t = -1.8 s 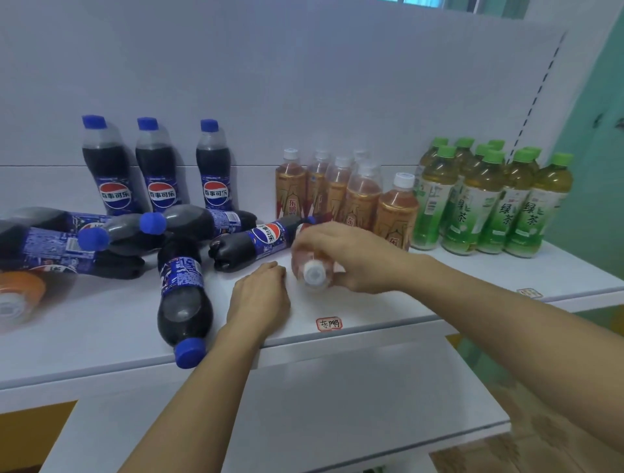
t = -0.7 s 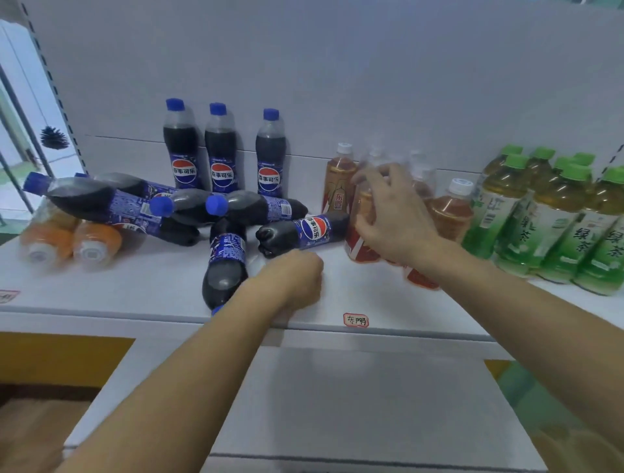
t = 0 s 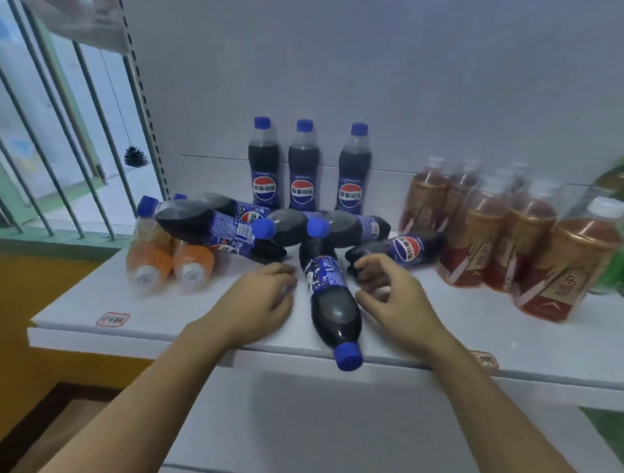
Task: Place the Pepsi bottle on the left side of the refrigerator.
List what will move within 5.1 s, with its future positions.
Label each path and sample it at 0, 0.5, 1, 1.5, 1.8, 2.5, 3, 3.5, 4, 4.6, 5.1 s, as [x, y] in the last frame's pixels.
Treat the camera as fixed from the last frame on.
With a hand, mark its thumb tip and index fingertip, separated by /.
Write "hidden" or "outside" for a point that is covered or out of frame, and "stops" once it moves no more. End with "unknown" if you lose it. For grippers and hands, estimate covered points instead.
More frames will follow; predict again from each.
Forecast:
Pepsi bottle: [349, 228] [349, 228] [359, 196] [356, 187] stops
Pepsi bottle: [288, 227] [288, 227] [288, 227] [288, 227] [286, 232] [316, 186] stops
Pepsi bottle: [331, 297] [331, 297] [331, 297] [331, 297] [331, 297] [331, 297] [333, 295] [323, 229] [332, 204] [335, 208] [335, 208]
left hand: [291, 296]/[294, 285] [302, 299]/[307, 269] [297, 297]/[309, 267] [297, 298]/[307, 267] [303, 297]/[308, 267] [302, 296]/[305, 265] [303, 296]/[305, 265] [300, 296]/[304, 271] stops
right hand: [356, 292]/[355, 268] [367, 259]/[361, 228] [347, 211]/[361, 170] [368, 177]/[397, 138] [274, 258]/[262, 214] [303, 165]/[320, 123] [384, 308]/[321, 276] [313, 238]/[321, 198] [324, 161]/[348, 157] [379, 225]/[411, 224] [384, 239]/[429, 241]

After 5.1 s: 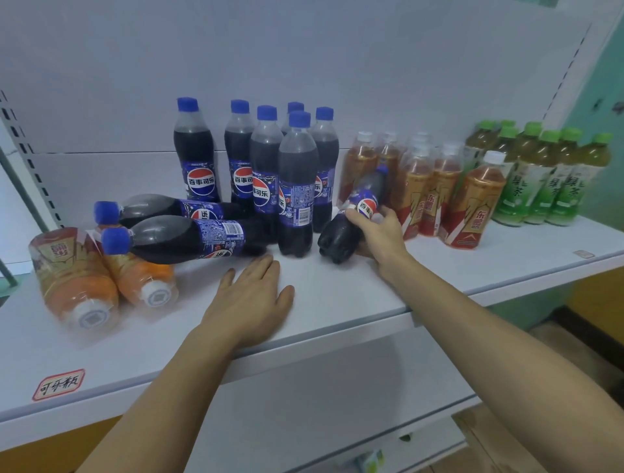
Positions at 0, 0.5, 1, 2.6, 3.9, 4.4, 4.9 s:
Pepsi bottle: [355, 215] [349, 185] [344, 181] stops
Pepsi bottle: [189, 239] [189, 239] [189, 239] [175, 199] [179, 187] stops
Pepsi bottle: [174, 209] [174, 209] [174, 209] [174, 209] hidden outside outside
amber drink bottle with clear cap: [142, 277] [142, 277] [142, 277] [142, 277] [142, 277] [142, 277] [130, 259]
left hand: [286, 284]/[276, 259] [288, 285]/[278, 275] [238, 302]/[244, 294] [51, 286]/[49, 267] unknown
right hand: [345, 211]/[376, 207] [334, 218]/[362, 185] [336, 251]/[346, 219] [170, 233]/[201, 209] unknown

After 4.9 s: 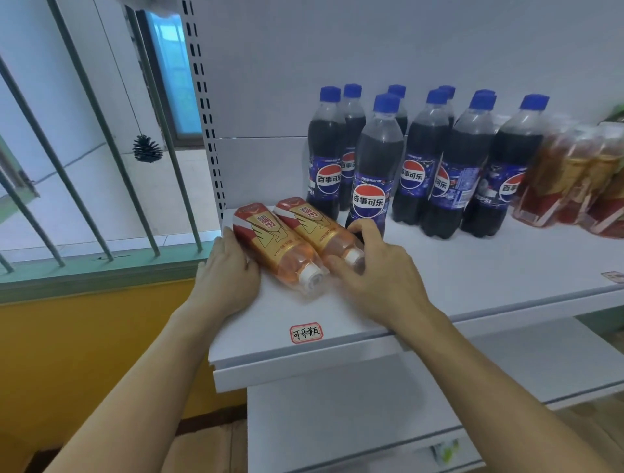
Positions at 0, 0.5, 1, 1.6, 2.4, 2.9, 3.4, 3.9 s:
amber drink bottle with clear cap: [320, 232] [304, 194] [299, 180] [299, 180] [299, 180] [299, 180] [299, 180] hidden
amber drink bottle with clear cap: [278, 247] [278, 247] [271, 243] [334, 226] [337, 224] [325, 216] [322, 224] [322, 224]
left hand: [251, 256]/[227, 226] [249, 256]/[234, 236] [252, 257]/[234, 228] [267, 263]/[253, 244] [303, 279]/[300, 240] [317, 286]/[306, 244] [382, 299]/[354, 276] [616, 282]/[594, 252]
right hand: [327, 256]/[346, 231] [288, 136]/[308, 144] [269, 248]/[297, 223] [318, 207]/[341, 153] [323, 268]/[353, 220] [335, 257]/[352, 225] [474, 262]/[471, 238] outside

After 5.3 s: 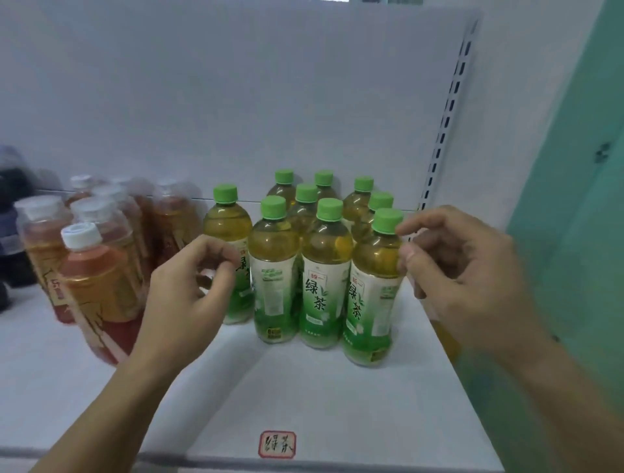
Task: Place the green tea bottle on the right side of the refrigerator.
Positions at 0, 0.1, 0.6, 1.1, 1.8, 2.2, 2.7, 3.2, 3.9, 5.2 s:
green tea bottle: [230, 252] [230, 252] [232, 255] [228, 246] [193, 220] [195, 215] stops
green tea bottle: [274, 271] [274, 271] [274, 271] [266, 268] [212, 273] [183, 269] [183, 267] [184, 275] stops
green tea bottle: [325, 275] [325, 275] [325, 275] [316, 270] [264, 267] [233, 257] [231, 255] [239, 255] stops
green tea bottle: [375, 289] [375, 289] [377, 287] [368, 287] [316, 278] [281, 266] [273, 265] stops
green tea bottle: [371, 222] [371, 222] [371, 222] [352, 223] [298, 221] [265, 211] [274, 226] [282, 240] stops
green tea bottle: [304, 215] [304, 215] [304, 215] [304, 215] [257, 201] [244, 199] [244, 194] stops
green tea bottle: [359, 203] [359, 203] [359, 203] [359, 203] [359, 203] [359, 203] [359, 203] [359, 203] [363, 233] [380, 229]
left hand: [228, 263]/[241, 263] [236, 266]/[249, 264] [223, 252]/[221, 240] [283, 303]/[228, 231] [257, 297]/[186, 236] [228, 281]/[186, 255] [233, 294]/[179, 270] [316, 325]/[321, 301] [356, 292]/[342, 266] [349, 302]/[326, 278]
right hand: [403, 248]/[398, 238] [409, 242]/[409, 232] [394, 274]/[377, 241] [343, 337]/[341, 283] [295, 330]/[293, 280] [253, 314]/[272, 255] [252, 303]/[294, 236] [354, 294]/[354, 283] [348, 280]/[358, 251] [317, 187]/[312, 176]

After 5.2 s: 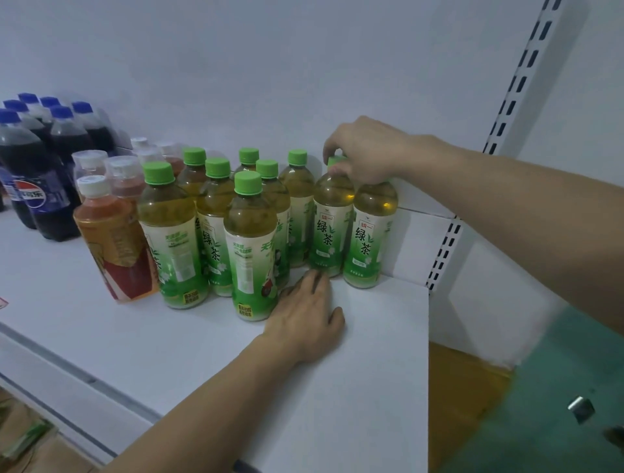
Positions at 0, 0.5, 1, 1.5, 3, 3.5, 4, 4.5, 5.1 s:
green tea bottle: [252, 248] [252, 248] [252, 248] [254, 249] [271, 255] [339, 241] [353, 242] [358, 245] [354, 251]
green tea bottle: [276, 219] [276, 219] [276, 219] [276, 219] [276, 219] [276, 219] [276, 219] [276, 219] [267, 233]
left hand: [339, 304]/[327, 273] [337, 305]/[324, 285] [334, 310]/[323, 304] [252, 297]/[230, 298] [291, 332]/[260, 281] [347, 304]/[325, 267] [361, 299]/[341, 264] [372, 309]/[344, 268] [267, 308]/[243, 260]
right hand: [326, 173]/[327, 161] [283, 166]/[288, 158] [283, 131]/[282, 126] [262, 200]/[238, 185] [259, 205]/[256, 203] [323, 189]/[339, 179] [338, 190]/[357, 187] [331, 191]/[345, 179] [253, 183]/[250, 178]

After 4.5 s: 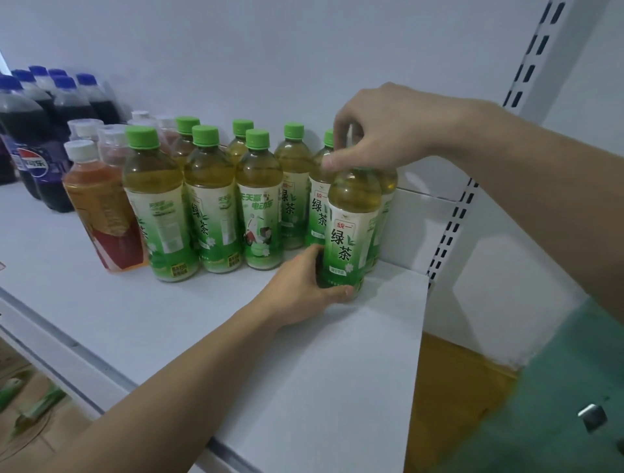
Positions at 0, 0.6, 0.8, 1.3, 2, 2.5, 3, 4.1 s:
green tea bottle: [350, 224] [345, 229] [345, 229] [345, 229] [345, 229] [345, 229] [349, 225] [327, 237]
green tea bottle: [260, 201] [254, 206] [258, 216] [284, 199] [306, 213] [308, 213] [312, 212] [290, 222]
left hand: [361, 293]/[338, 250] [252, 285]/[231, 235] [263, 296]/[257, 245] [290, 274]/[277, 224] [315, 278]/[306, 235] [318, 277]/[308, 234] [316, 276]/[307, 235] [210, 293]/[224, 271]
right hand: [321, 162]/[338, 152] [237, 151]/[235, 146] [249, 158]/[234, 155] [262, 133]/[265, 136] [293, 160]/[294, 160] [301, 163]/[301, 153] [346, 194]/[345, 172] [200, 148]/[217, 140]

